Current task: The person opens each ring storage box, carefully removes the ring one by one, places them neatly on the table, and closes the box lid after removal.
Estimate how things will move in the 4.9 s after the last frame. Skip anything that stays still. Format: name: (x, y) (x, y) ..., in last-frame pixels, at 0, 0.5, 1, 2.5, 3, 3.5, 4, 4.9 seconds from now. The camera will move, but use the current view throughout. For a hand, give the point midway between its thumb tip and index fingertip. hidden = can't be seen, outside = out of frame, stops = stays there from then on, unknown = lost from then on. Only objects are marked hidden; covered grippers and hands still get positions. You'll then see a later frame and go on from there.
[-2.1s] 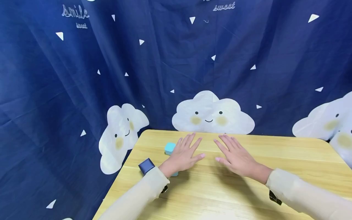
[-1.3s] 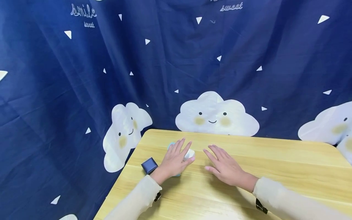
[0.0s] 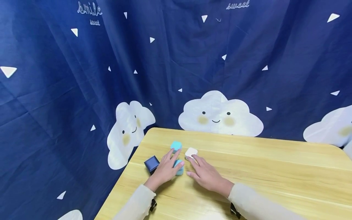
turquoise ring box: (179, 168) (179, 168) (179, 168) (178, 169) (177, 170) (178, 173) (176, 176) (176, 177)
left hand: (180, 156) (178, 157) (176, 159) (176, 166) (176, 168) (176, 172) (176, 174) (174, 175)
right hand: (187, 165) (186, 165) (185, 164) (178, 167) (178, 169) (178, 173) stops

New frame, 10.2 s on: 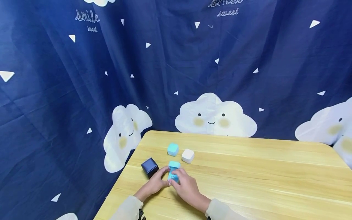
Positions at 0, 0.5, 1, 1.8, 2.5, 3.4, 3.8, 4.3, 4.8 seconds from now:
small metal ring: (173, 177) (173, 177) (173, 177) (173, 178) (173, 177) (175, 178) (174, 184) (173, 193) (170, 198)
right hand: (169, 178) (169, 180) (171, 179) (172, 178) (173, 178) (174, 177) (173, 182) (171, 193) (168, 199)

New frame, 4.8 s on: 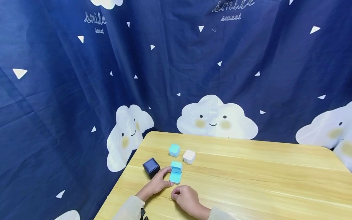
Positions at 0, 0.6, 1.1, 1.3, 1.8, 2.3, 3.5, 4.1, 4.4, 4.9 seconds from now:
right hand: (170, 199) (168, 198) (168, 197) (168, 197) (171, 184) (172, 169) (178, 164) (179, 165) stops

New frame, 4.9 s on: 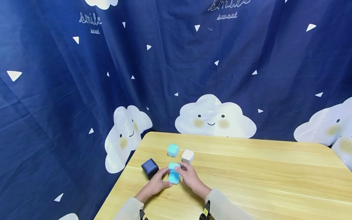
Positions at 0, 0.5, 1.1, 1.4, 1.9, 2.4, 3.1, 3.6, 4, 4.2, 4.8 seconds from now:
left hand: (171, 177) (171, 177) (171, 177) (171, 177) (172, 177) (172, 177) (171, 174) (173, 168) (177, 160) (180, 158) (184, 154)
right hand: (175, 166) (175, 168) (175, 169) (174, 171) (173, 176) (173, 177) (173, 177) (176, 171) (181, 166) (183, 164) (189, 159)

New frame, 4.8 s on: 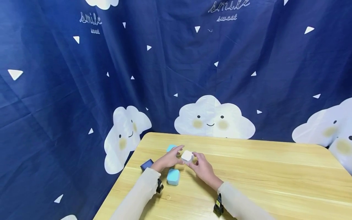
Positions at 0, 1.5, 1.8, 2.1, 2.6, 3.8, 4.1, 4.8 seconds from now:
white ring box: (187, 157) (188, 158) (189, 159) (189, 160) (194, 162) (202, 170) (203, 171) (204, 176)
left hand: (184, 154) (186, 159) (187, 159) (188, 160) (191, 163) (199, 170) (199, 172) (200, 177)
right hand: (189, 159) (189, 159) (190, 160) (191, 161) (196, 162) (204, 170) (206, 171) (206, 176)

